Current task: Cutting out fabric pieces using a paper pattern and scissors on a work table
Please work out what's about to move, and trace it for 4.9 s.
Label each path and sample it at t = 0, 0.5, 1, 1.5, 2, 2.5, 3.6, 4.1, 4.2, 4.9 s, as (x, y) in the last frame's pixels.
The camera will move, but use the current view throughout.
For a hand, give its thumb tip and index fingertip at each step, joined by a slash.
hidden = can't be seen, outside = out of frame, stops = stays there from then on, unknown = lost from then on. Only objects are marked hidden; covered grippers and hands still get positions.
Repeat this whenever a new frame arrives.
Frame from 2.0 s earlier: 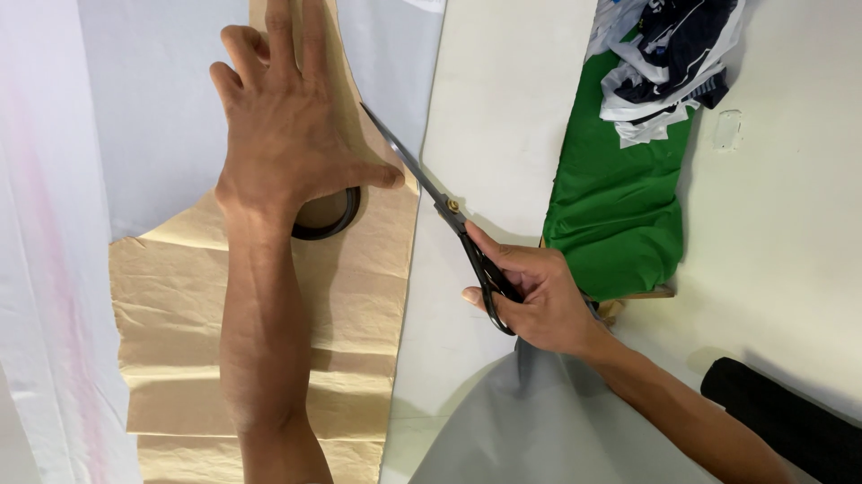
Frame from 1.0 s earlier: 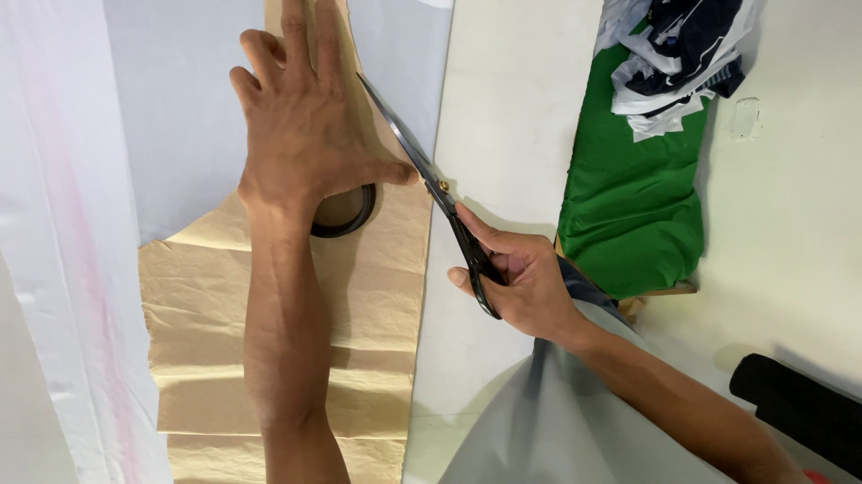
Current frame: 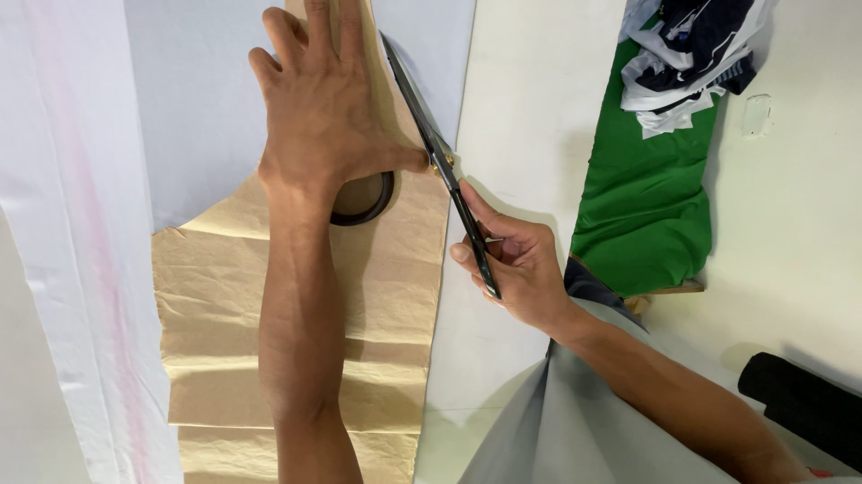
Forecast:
black tailor's scissors: (443, 167) (436, 154) (432, 145) (422, 135) (413, 128) (405, 116) (395, 72) (495, 138) (531, 187) (582, 139)
left hand: (430, 173)/outside (431, 176)/(350, 6) (430, 176)/(350, 17) (422, 166)/outside (413, 180)/outside (411, 180)/outside (396, 165)/outside (414, 164)/outside (411, 160)/outside (416, 153)/outside
right hand: (455, 250)/(462, 181) (444, 238)/(451, 169) (439, 227)/(446, 158) (428, 216)/(437, 148) (415, 210)/(427, 146) (405, 200)/(420, 135) (393, 152)/(408, 93) (519, 226)/(515, 157) (561, 264)/(550, 199) (629, 219)/(609, 147)

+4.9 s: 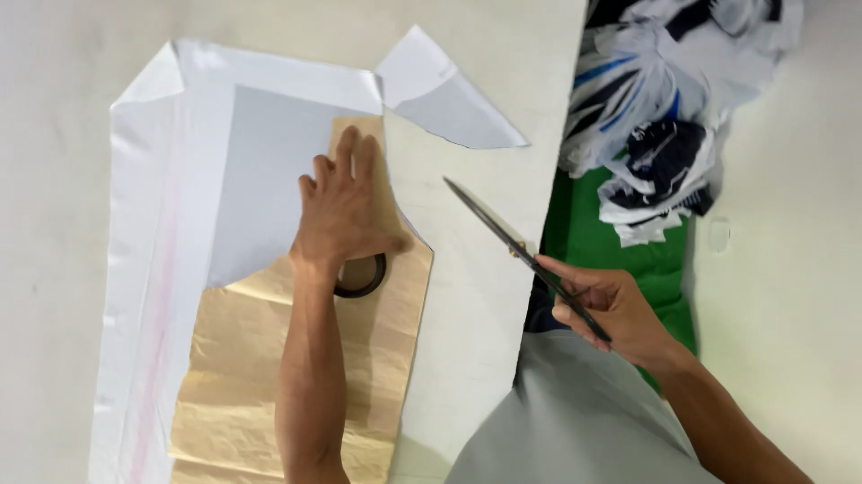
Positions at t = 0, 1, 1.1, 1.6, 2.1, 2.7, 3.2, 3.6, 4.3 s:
black tailor's scissors: (521, 253) (474, 118) (473, 118) (474, 112) (460, 112) (446, 115) (435, 118) (444, 105) (403, 29)
left hand: (404, 251)/(371, 144) (376, 136)/(376, 134) (376, 136)/(376, 133) (376, 137)/(375, 133) (377, 135)/(376, 133) (379, 136)/(376, 132) (379, 138)/(376, 133) (378, 139)/(376, 136) (427, 109)/(384, 130)
right hand: (554, 314)/(541, 260) (548, 128)/(505, 111) (545, 128)/(502, 110) (546, 123)/(501, 103) (533, 121)/(489, 103) (514, 127)/(470, 107) (498, 131)/(456, 110) (511, 113)/(469, 92) outside/(412, 11)

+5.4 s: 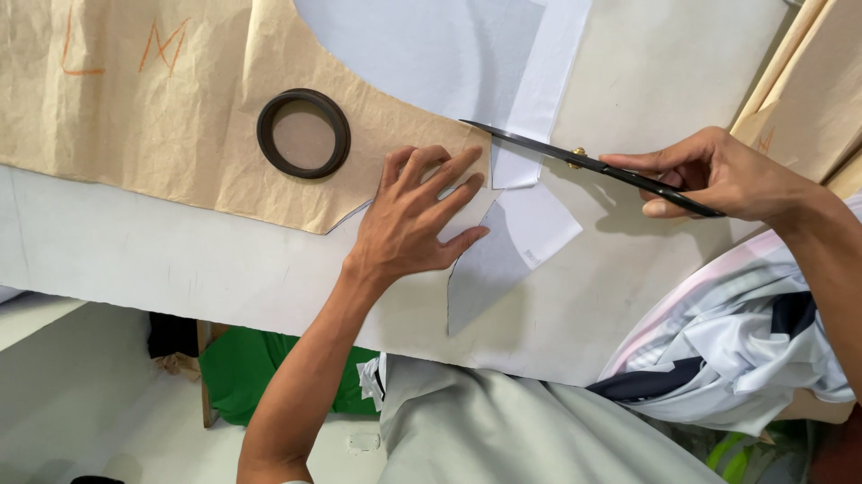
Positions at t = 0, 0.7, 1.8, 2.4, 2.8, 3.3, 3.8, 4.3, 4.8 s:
black tailor's scissors: (576, 160) (545, 150) (529, 141) (520, 151) (508, 153) (497, 154) (478, 146) (457, 145) (442, 143)
left hand: (488, 221)/(473, 185) (483, 223)/(472, 182) (481, 213)/(469, 173) (418, 158)/(398, 108) (438, 164)/(329, 63) (435, 165)/(323, 62) (324, 98)/(317, 90) (304, 90)/(310, 107) (280, 92)/(301, 82)
right hand: (645, 215)/(603, 161) (608, 208)/(571, 157) (583, 194)/(551, 145) (570, 212)/(539, 156) (562, 214)/(527, 162) (547, 218)/(518, 161) (525, 215)/(498, 155) (499, 216)/(477, 155) (477, 218)/(463, 154)

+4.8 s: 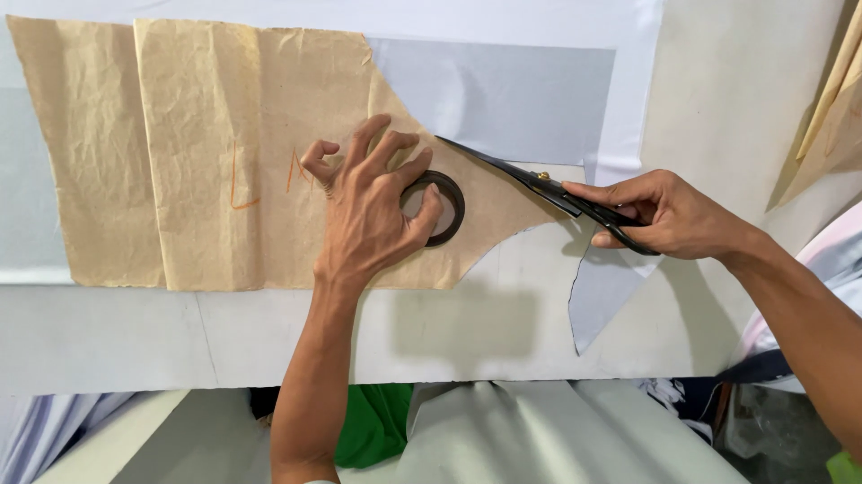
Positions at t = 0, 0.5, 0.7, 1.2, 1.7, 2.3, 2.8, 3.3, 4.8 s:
black tailor's scissors: (543, 186) (529, 189) (526, 194) (512, 189) (499, 189) (484, 187) (475, 176) (466, 173) (434, 151)
left hand: (427, 187)/(432, 172) (414, 189)/(422, 164) (399, 185)/(415, 166) (373, 141)/(401, 141) (377, 123)/(385, 131) (377, 129)/(379, 110) (382, 131)/(384, 94) (386, 137)/(371, 69) (387, 128)/(368, 63)
right hand: (595, 244)/(563, 189) (575, 253)/(551, 195) (567, 256)/(548, 198) (548, 258)/(531, 199) (527, 261)/(518, 199) (506, 261)/(505, 198) (494, 252)/(497, 191) (482, 249)/(486, 187) (440, 225)/(451, 170)

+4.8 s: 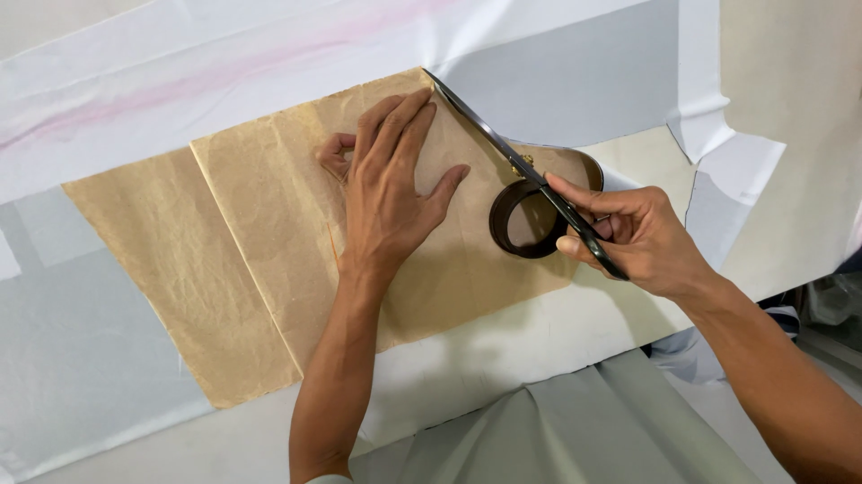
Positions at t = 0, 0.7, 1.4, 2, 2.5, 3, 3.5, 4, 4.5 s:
black tailor's scissors: (524, 168) (510, 161) (509, 170) (480, 147) (461, 121) (434, 88) (422, 46) (859, 165) outside
white and grey fabric offcut: (572, 51) (572, 51) (572, 51) (572, 51) (572, 51) (572, 51) (572, 51) (573, 28) outside
left hand: (464, 161)/(434, 104) (464, 159)/(435, 102) (462, 159)/(437, 104) (460, 162)/(438, 110) (460, 162)/(436, 115) (460, 164)/(434, 114) (458, 165)/(438, 114) (558, 105)/(562, 69) (741, 101)/(752, 13)
right hand: (560, 242)/(545, 180) (542, 238)/(532, 173) (544, 246)/(532, 181) (512, 219)/(505, 154) (494, 193)/(485, 129) (467, 161)/(462, 100) (448, 129)/(442, 59) (785, 249)/(834, 185) outside

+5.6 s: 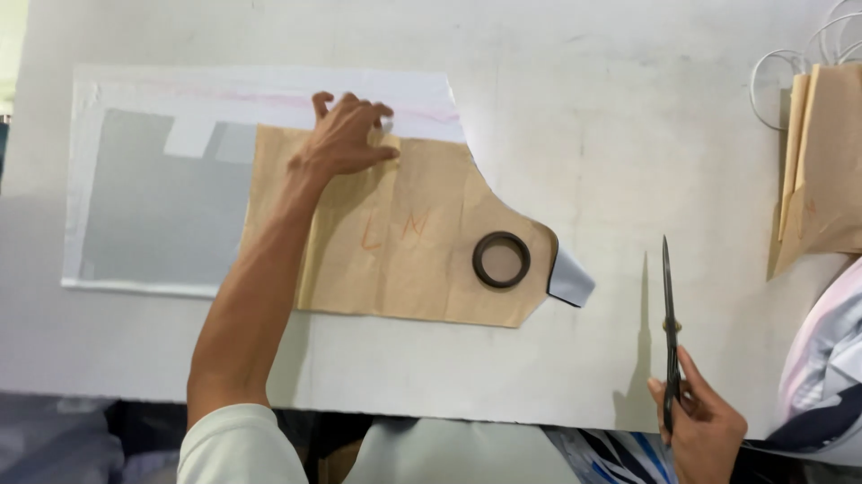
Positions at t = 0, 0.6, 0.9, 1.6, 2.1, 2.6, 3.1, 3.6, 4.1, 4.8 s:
black tailor's scissors: (671, 327) (662, 240) (659, 245) (659, 245) (659, 245) (659, 245) (659, 245) (659, 245) (664, 250) (581, 194)
brown paper pattern: (393, 231) (393, 231) (391, 229) (388, 230) (387, 232) (384, 235) (385, 248) (395, 250) (389, 255) (380, 247)
left hand: (399, 155)/(391, 116) (287, 132)/(292, 104) (284, 139)/(284, 111) (249, 137)/(251, 123) (242, 140)/(243, 134) (230, 139)/(239, 128) (234, 190)/(245, 186) (392, 202)/(379, 185) (390, 227)/(373, 197) (386, 223)/(373, 198)
right hand: (651, 381)/(685, 345) (651, 302)/(667, 270) (564, 218)/(562, 202) (451, 163)/(456, 143) (456, 164)/(458, 151) (460, 170)/(460, 165) (458, 207)/(451, 205) (479, 220)/(472, 206) (657, 318)/(682, 285) (639, 240)/(614, 205)

